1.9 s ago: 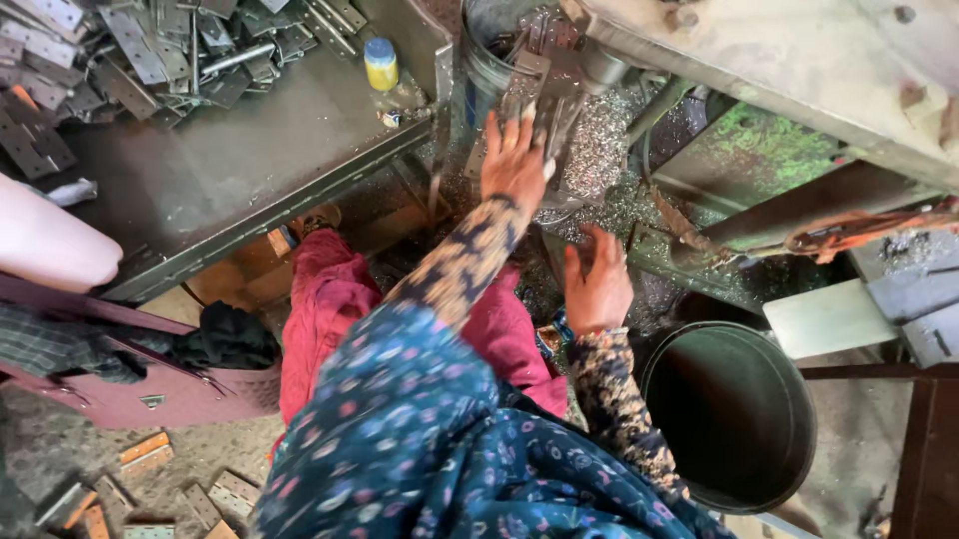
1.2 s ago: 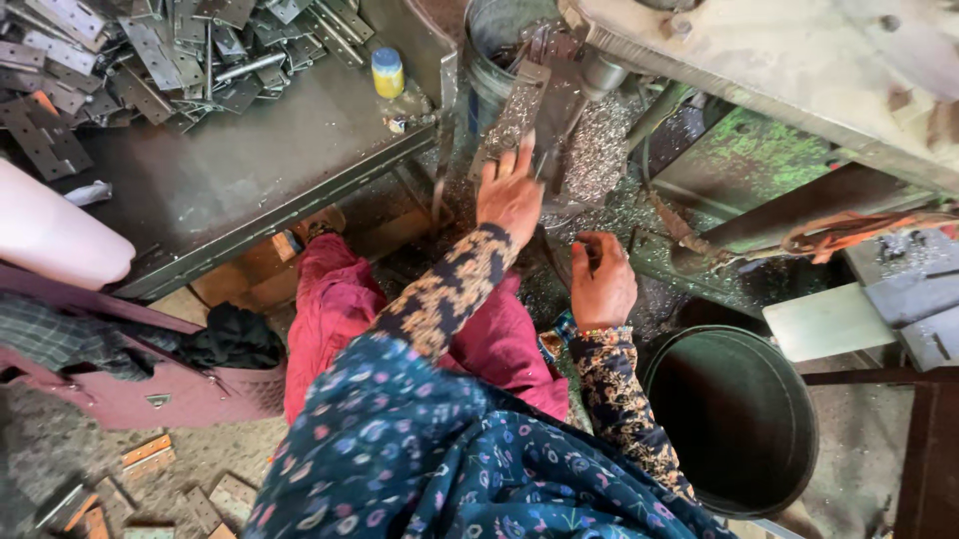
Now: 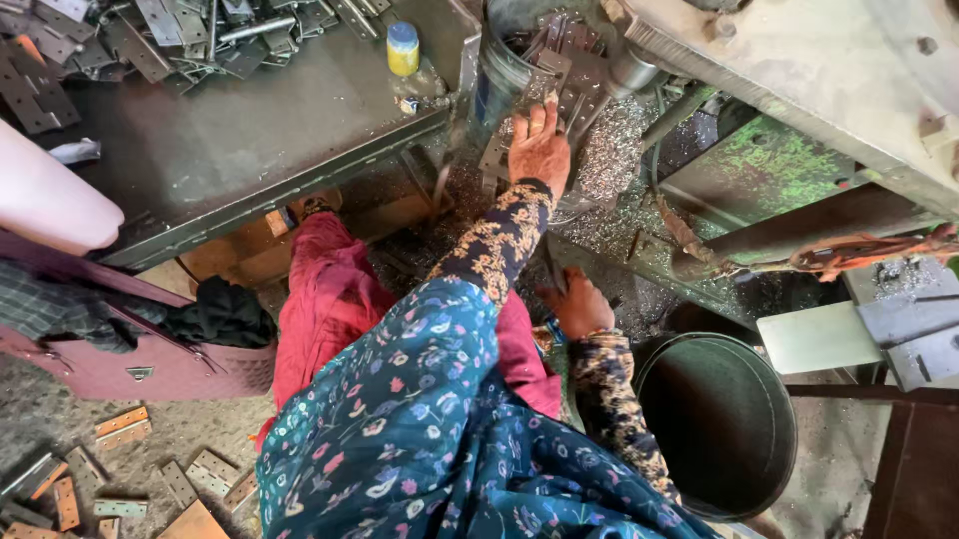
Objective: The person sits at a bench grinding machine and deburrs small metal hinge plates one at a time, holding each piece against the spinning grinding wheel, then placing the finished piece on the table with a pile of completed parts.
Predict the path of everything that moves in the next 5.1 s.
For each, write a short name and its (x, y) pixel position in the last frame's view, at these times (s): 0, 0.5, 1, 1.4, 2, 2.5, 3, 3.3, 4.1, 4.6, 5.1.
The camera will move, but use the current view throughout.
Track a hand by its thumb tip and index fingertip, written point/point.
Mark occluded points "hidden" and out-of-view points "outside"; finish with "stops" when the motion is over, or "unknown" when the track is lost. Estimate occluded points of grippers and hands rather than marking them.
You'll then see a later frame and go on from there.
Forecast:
bent metal machine lever: (551, 266) (547, 283) (568, 267) (569, 248) (569, 248) (569, 248) (558, 264) (557, 256) (542, 271) (553, 264) (552, 254)
dark steel hinge: hidden hidden hidden hidden (255, 136) (371, 89) (539, 150) (551, 154) (572, 119) (580, 104) (574, 106)
light grey steel hinge: hidden hidden hidden hidden (285, 126) (412, 84) (397, 76) stops
left hand: (554, 148)/(549, 147) (564, 134)/(554, 129) (445, 166)/(448, 148) (246, 44)/outside (263, 128)/(256, 119) (359, 106)/(345, 108) (541, 169)/(545, 153) (546, 181)/(540, 186) (553, 155)/(545, 161) (555, 132)/(548, 118) (550, 146)/(549, 129)
right hand: (548, 295)/(565, 287) (538, 299)/(553, 290) (595, 265)/(604, 251) (642, 225)/(640, 222) (613, 222)/(618, 221) (582, 243)/(588, 243) (573, 252)/(578, 252) (560, 273)/(580, 264) (535, 299)/(553, 299) (548, 299)/(566, 297) (568, 265)/(588, 254)

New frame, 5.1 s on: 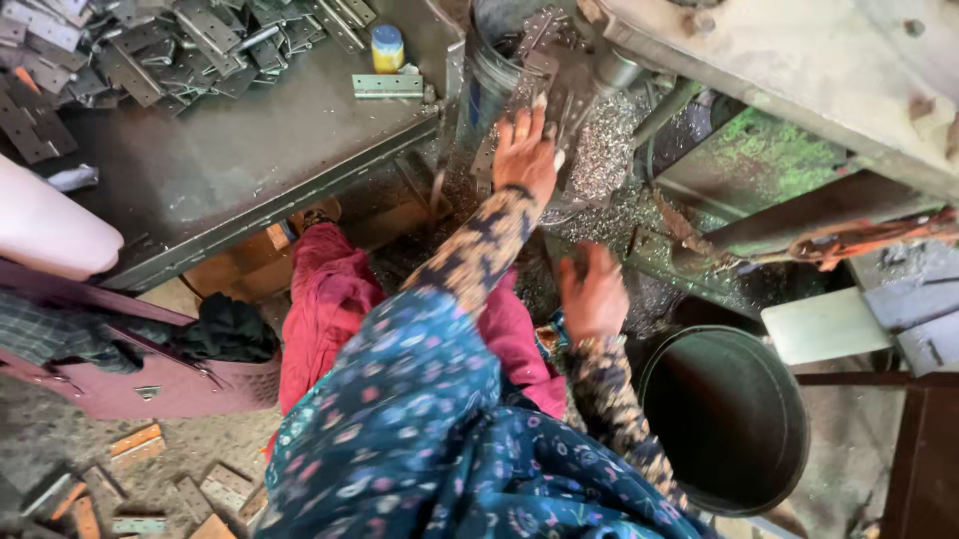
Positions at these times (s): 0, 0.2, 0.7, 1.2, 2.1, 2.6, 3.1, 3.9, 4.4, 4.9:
bent metal machine lever: (550, 255) (555, 254) (557, 253) (557, 260) (543, 278) (537, 285) (539, 279) (541, 286) (564, 259) (564, 259)
dark steel hinge: (566, 105) (552, 154) (551, 149) (564, 135) (565, 130) (547, 147) (554, 134) (572, 101) (561, 96) (561, 96)
light grey steel hinge: (388, 87) (388, 87) (388, 87) (388, 87) (388, 87) (388, 87) (388, 87) (388, 87) (402, 84) (409, 110)
left hand: (544, 146)/(543, 129) (521, 196)/(529, 175) (538, 172)/(534, 162) (556, 153)/(551, 146) (552, 168)/(542, 175) (543, 179)/(534, 165) (548, 158)/(545, 138) (561, 128)/(550, 105) (381, 85)/(371, 60) (403, 116)/(399, 86)
right hand: (568, 264)/(588, 252) (573, 243)/(584, 232) (571, 244)/(581, 234) (569, 242)/(579, 233) (537, 296)/(551, 268) (530, 304)/(550, 300) (532, 300)/(555, 284) (538, 304)/(556, 297) (598, 245)/(607, 234) (597, 238)/(601, 236)

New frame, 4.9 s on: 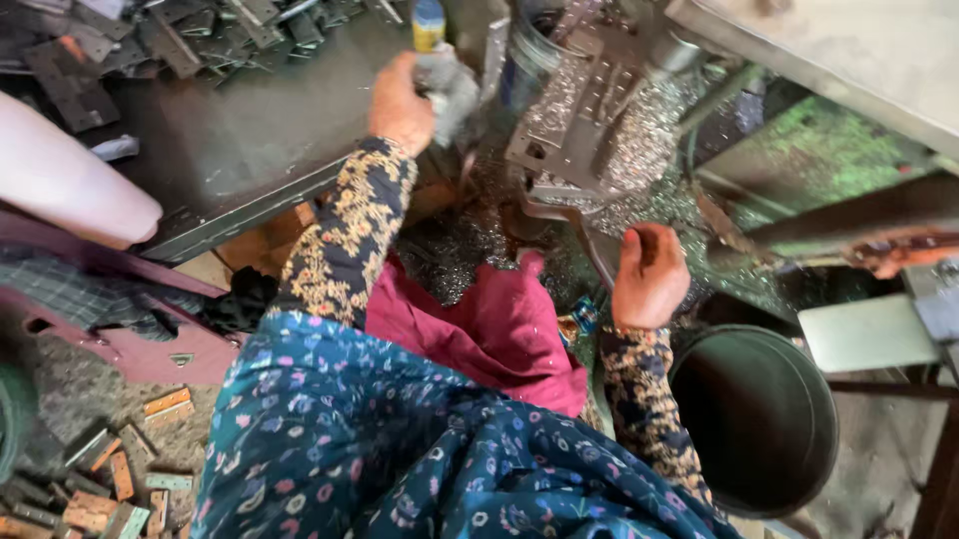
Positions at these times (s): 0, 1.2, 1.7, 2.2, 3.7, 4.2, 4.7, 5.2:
bent metal machine lever: (593, 252) (565, 266) (570, 264) (564, 266) (593, 244) (592, 245) (563, 270) (559, 270)
light grey steel hinge: (444, 90) (591, 115) (605, 94) (598, 102) (582, 157) (591, 127) stops
left hand: (436, 95)/(434, 63) (588, 142)/(582, 132) (588, 134)/(582, 119) (582, 134)/(574, 129) (577, 199)/(559, 159) (583, 166)/(582, 151) (583, 164)/(575, 157) (567, 163)/(561, 169)
right hand: (631, 231)/(635, 229) (561, 287)/(579, 284) (561, 291)/(581, 279) (549, 300)/(566, 290) (622, 218)/(630, 211) (625, 217)/(629, 214) (555, 288)/(576, 277) (550, 289)/(569, 286)

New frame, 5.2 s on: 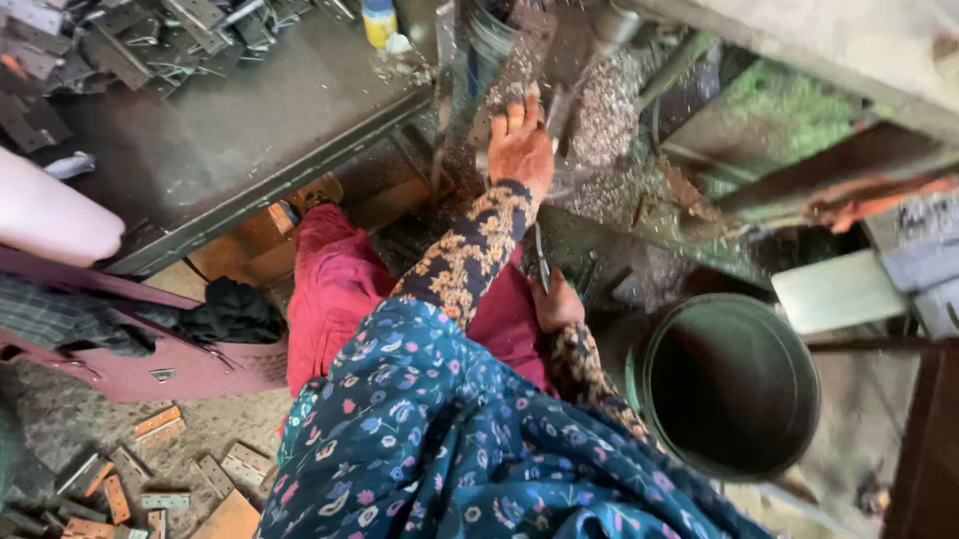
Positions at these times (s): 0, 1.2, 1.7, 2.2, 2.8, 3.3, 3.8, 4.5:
bent metal machine lever: (539, 256) (546, 261) (586, 227) (586, 227) (564, 206) (555, 218) (537, 254) (538, 252)
light grey steel hinge: (550, 114) (574, 62) (563, 63) (563, 63) (563, 63) (563, 63) (563, 63) hidden
dark steel hinge: hidden hidden hidden (206, 15) (357, 76) (534, 130) (540, 111) (558, 99)
grey steel hinge: hidden hidden hidden hidden (340, 83) (289, 91) stops
left hand: (536, 148)/(531, 155) (558, 106)/(551, 94) (389, 89)/(380, 71) (218, 15)/(194, 3) (341, 98)/(333, 63) (538, 175)/(536, 164) (542, 146)/(537, 137) (543, 130)/(539, 111)
right hand: (532, 275)/(551, 271) (542, 275)/(566, 275) (613, 213)/(619, 200) (620, 192)/(630, 195) (585, 196)/(595, 202) (569, 204)/(581, 207) (533, 282)/(547, 279) (531, 274)/(551, 276)

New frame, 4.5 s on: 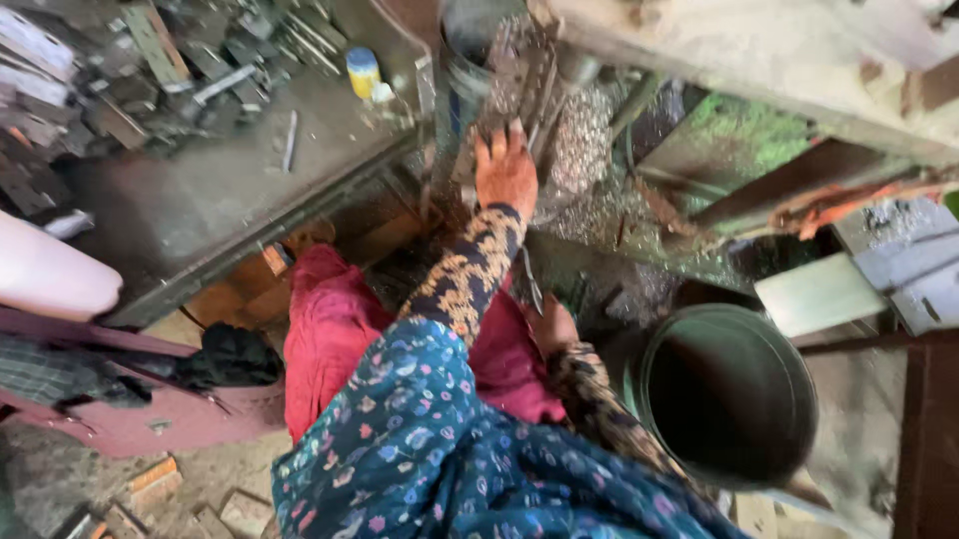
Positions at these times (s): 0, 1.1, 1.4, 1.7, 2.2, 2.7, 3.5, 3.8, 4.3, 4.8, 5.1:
bent metal machine lever: (529, 277) (538, 271) (543, 251) (545, 250) (548, 251) (544, 251) (529, 280) (532, 282) (533, 281) (538, 282) (540, 285)
dark steel hinge: (536, 132) (543, 108) (528, 168) (543, 123) (519, 161) (536, 156) (521, 150) (530, 133) (538, 117) (541, 107) (545, 99)
left hand: (524, 161)/(519, 144) (527, 136)/(522, 128) (509, 205)/(508, 174) (548, 151)/(548, 137) (510, 169)/(506, 167) (524, 169)/(529, 154) (521, 177)/(514, 166) (525, 162)/(519, 157) (527, 150)/(520, 121) (533, 141)/(523, 127) (533, 135)/(525, 115)
right hand: (524, 299)/(544, 299) (536, 293)/(563, 277) (565, 224)/(573, 218) (567, 224)/(571, 224) (567, 227)/(573, 229) (566, 229)/(571, 232) (524, 305)/(539, 296) (529, 301)/(548, 291) (527, 303)/(544, 300) (526, 301)/(545, 292) (531, 296)/(550, 291)

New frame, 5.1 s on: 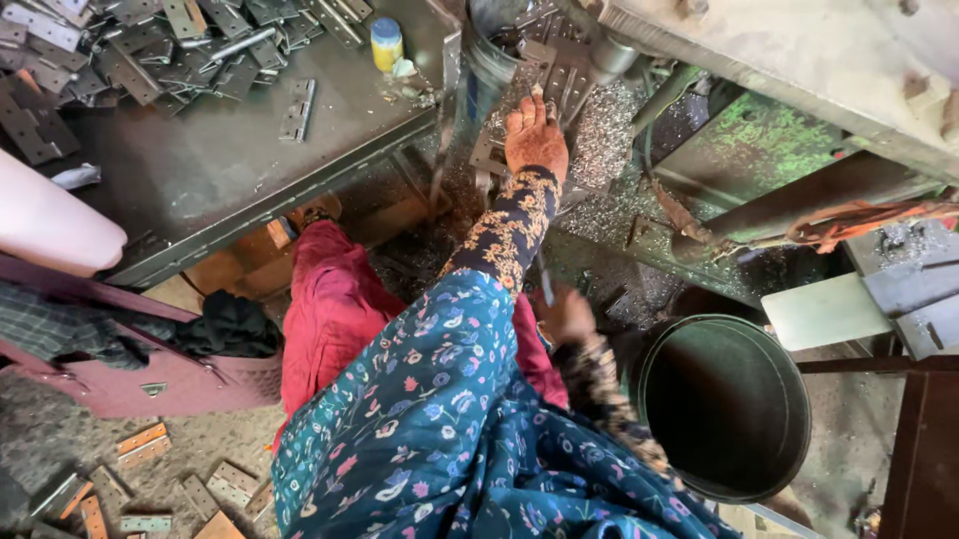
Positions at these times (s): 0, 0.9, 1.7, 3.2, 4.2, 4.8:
bent metal machine lever: (544, 280) (565, 270) stops
grey steel hinge: (298, 109) (321, 112) (569, 203) (570, 213) (575, 198) (565, 211)
flat grey metal plate: hidden hidden hidden hidden (722, 158) (806, 131)
left hand: (551, 127)/(545, 106) (316, 119)/(308, 103) (565, 215)/(568, 202) (574, 216)/(574, 207) (566, 206)/(570, 179) (552, 223)/(564, 203)
right hand: (534, 290)/(553, 287) (604, 223)/(613, 215) (567, 233)/(572, 211) (569, 242)/(577, 215) (695, 166)/(738, 122) (743, 166)/(747, 135)

